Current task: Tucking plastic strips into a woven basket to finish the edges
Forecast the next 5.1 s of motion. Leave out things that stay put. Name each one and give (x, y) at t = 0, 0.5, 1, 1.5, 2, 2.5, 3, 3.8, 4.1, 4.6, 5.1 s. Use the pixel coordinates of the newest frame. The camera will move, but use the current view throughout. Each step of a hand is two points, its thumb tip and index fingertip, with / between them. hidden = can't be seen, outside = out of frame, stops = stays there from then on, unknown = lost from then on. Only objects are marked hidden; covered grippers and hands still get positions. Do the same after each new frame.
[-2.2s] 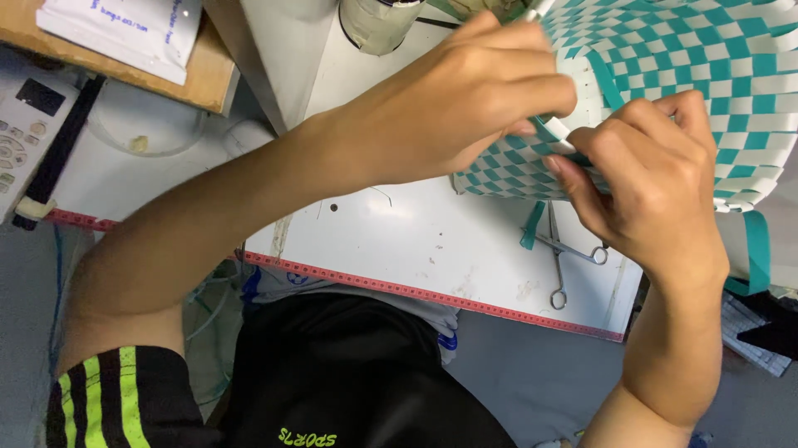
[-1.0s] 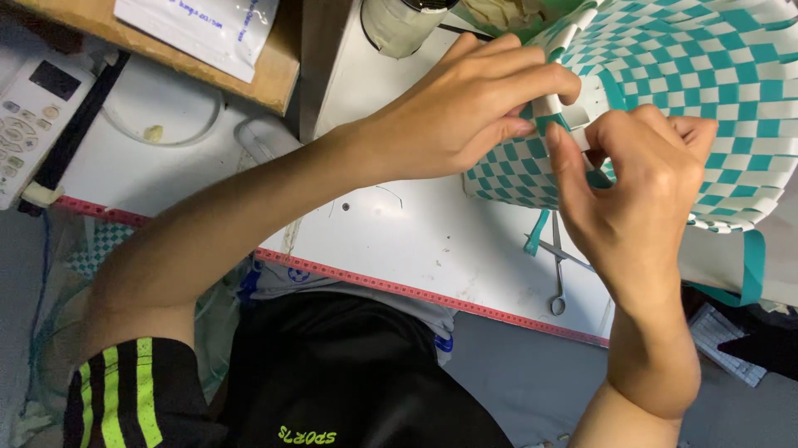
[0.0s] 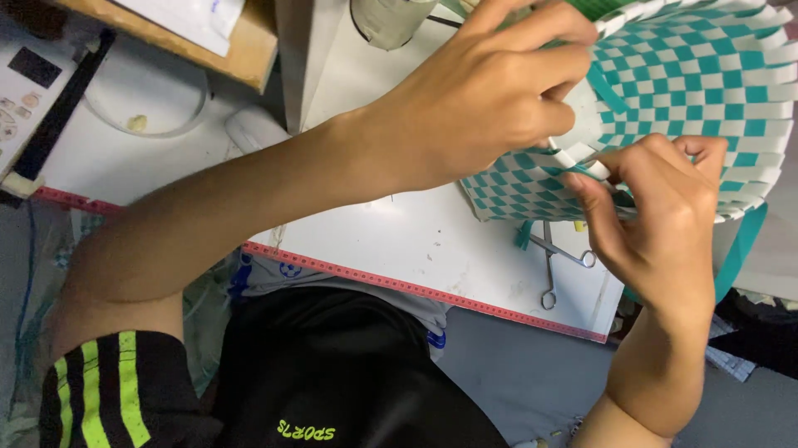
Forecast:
teal and white woven basket: (646, 106) (659, 114) (657, 108) (661, 112) (654, 108) (657, 106) (658, 108) (653, 105) (650, 105) stops
left hand: (555, 92)/(518, 121) (554, 95)/(522, 136) (561, 130)/(526, 148) (544, 191)/(573, 166) (545, 158)/(539, 152) (557, 132)/(546, 145) (553, 131)/(545, 151) (549, 115)/(552, 150) (552, 118)/(563, 134) (534, 107)/(564, 137) (537, 112)/(547, 151)
right hand: (572, 167)/(597, 185) (581, 166)/(578, 186) (581, 182)/(580, 186) (571, 199)/(574, 196) (561, 178)/(575, 190) (558, 162)/(570, 174) (560, 171)/(566, 172) (549, 157)/(575, 201) (532, 169)/(582, 204) (548, 163)/(569, 198) (567, 173)/(571, 177)

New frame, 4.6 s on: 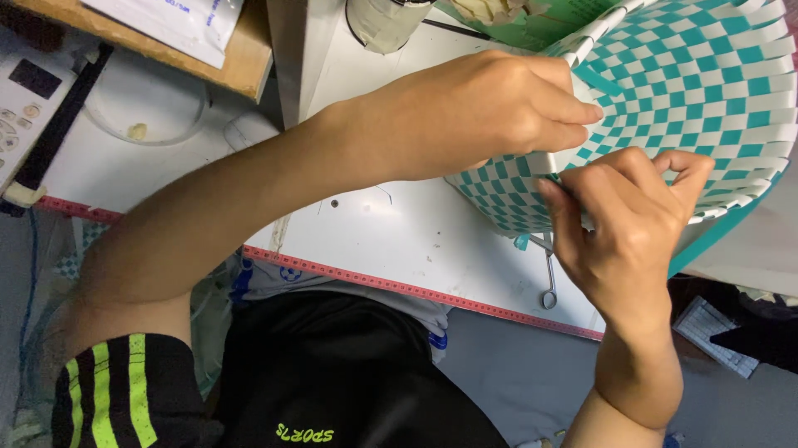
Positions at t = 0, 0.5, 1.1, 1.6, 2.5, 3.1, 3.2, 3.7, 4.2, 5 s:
teal and white woven basket: (642, 109) (641, 107) (637, 104) (643, 106) (664, 116) (612, 152) (612, 143) (629, 164) (640, 166) (672, 173)
left hand: (530, 110)/(561, 141) (533, 116)/(544, 154) (490, 109)/(501, 162) (557, 104)/(531, 144) (547, 193)/(533, 183) (489, 124)/(498, 141) (475, 95)/(487, 121) (512, 121)/(517, 138) (533, 141)/(514, 146) (583, 152)/(562, 154)
right hand: (545, 166)/(567, 201) (565, 176)/(569, 180) (546, 181)/(572, 205) (575, 186)/(575, 196) (536, 222)/(583, 214) (677, 314)/(653, 302) (656, 297)/(636, 291) (595, 287)/(579, 283) (582, 281)/(569, 278) (581, 278)/(568, 276)

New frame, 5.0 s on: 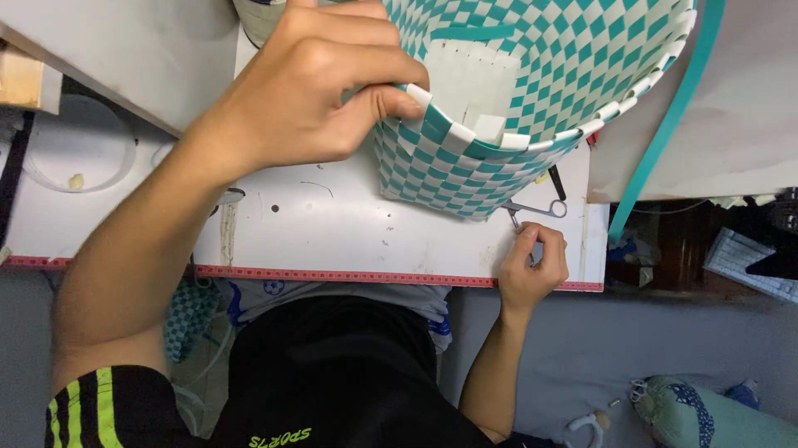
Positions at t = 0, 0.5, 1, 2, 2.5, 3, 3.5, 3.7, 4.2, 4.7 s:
teal and white woven basket: (517, 90) (521, 90) (523, 84) (526, 81) (525, 81) (525, 85) (526, 86) (527, 84) (529, 76) (538, 82)
left hand: (427, 91)/(409, 100) (441, 112)/(424, 127) (447, 174)/(465, 160) (482, 152)/(467, 170) (451, 149)/(457, 158) (410, 133)/(462, 147) (436, 121)/(452, 141) (441, 125)/(453, 144) (447, 136)/(463, 160) (453, 147)/(457, 167)
right hand: (535, 229)/(523, 229) (549, 244)/(580, 225) (485, 182)/(501, 174) (504, 155)/(493, 171) (509, 165)/(506, 155) (587, 161)/(580, 164) (535, 176)/(535, 166) (464, 169)/(479, 159) (467, 156)/(475, 175) (489, 162)/(476, 186)

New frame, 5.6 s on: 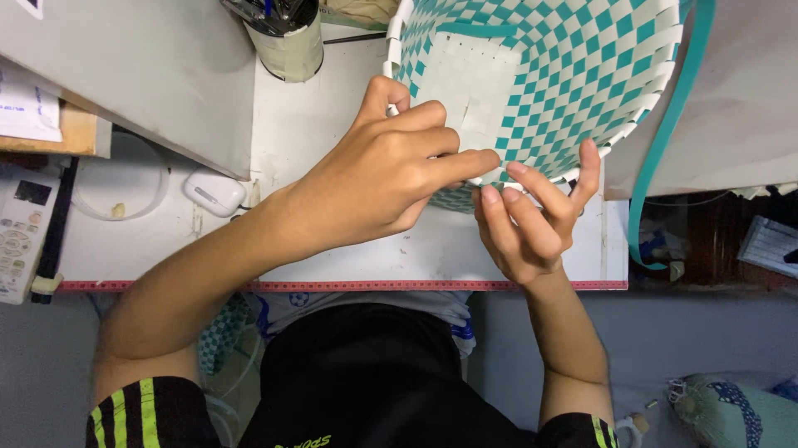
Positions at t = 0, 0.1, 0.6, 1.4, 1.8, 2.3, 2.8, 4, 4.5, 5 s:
left hand: (432, 160)/(486, 161) (438, 158)/(483, 164) (437, 153)/(479, 164) (482, 183)/(470, 181) (473, 163)/(468, 175) (464, 145)/(465, 157) (468, 147)/(465, 159) (452, 155)/(470, 159) (464, 158)/(473, 150) (472, 141)/(461, 138)
right hand: (481, 189)/(489, 192) (479, 193)/(496, 194) (488, 199)/(494, 197) (487, 238)/(503, 218) (499, 212)/(510, 215) (483, 217)/(490, 201) (459, 219)/(491, 189) (452, 238)/(478, 193) (469, 167)/(513, 166) (492, 161)/(493, 112)

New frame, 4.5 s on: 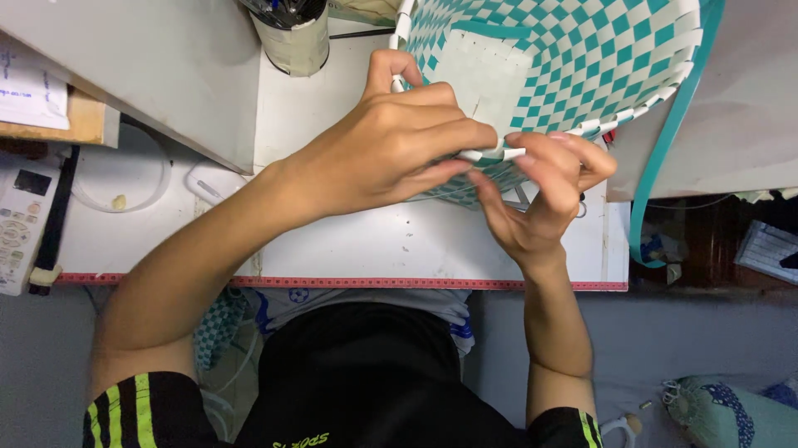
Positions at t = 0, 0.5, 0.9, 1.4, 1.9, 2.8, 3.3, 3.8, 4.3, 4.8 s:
teal and white woven basket: (536, 81) (537, 81) (528, 65) (543, 67) (553, 80) (550, 87) (543, 86) (540, 84) (534, 83) (524, 80)
left hand: (473, 156)/(482, 148) (480, 139)/(469, 136) (455, 124)/(412, 119) (462, 129)/(461, 133) (490, 124)/(487, 141) (474, 149)/(492, 160) (475, 153)/(484, 162) (474, 147)/(472, 163) (458, 160)/(493, 176) (477, 174)/(524, 187)
right hand: (477, 165)/(522, 165) (502, 159)/(503, 110) (492, 112)/(474, 75) (509, 126)/(488, 89) (513, 162)/(501, 112) (499, 170)/(507, 144) (488, 170)/(501, 165) (484, 171)/(496, 162) (481, 195)/(496, 191) (498, 201)/(503, 205)

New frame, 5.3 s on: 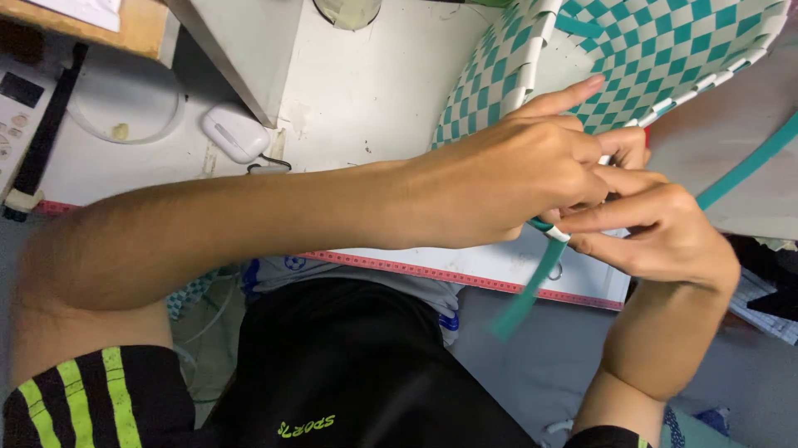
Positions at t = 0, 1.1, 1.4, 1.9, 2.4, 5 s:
teal and white woven basket: (605, 77) (611, 60) (610, 52) (609, 59) (625, 64) (624, 76)
left hand: (544, 179)/(596, 207) (536, 133)/(551, 160) (515, 133)/(544, 157) (500, 125)/(551, 140) (504, 149)/(556, 144) (535, 175)/(543, 147)
right hand: (565, 234)/(557, 228) (537, 190)/(559, 164) (544, 191)/(620, 158) (531, 166)/(533, 163) (532, 197)/(537, 161) (597, 226)/(576, 236)

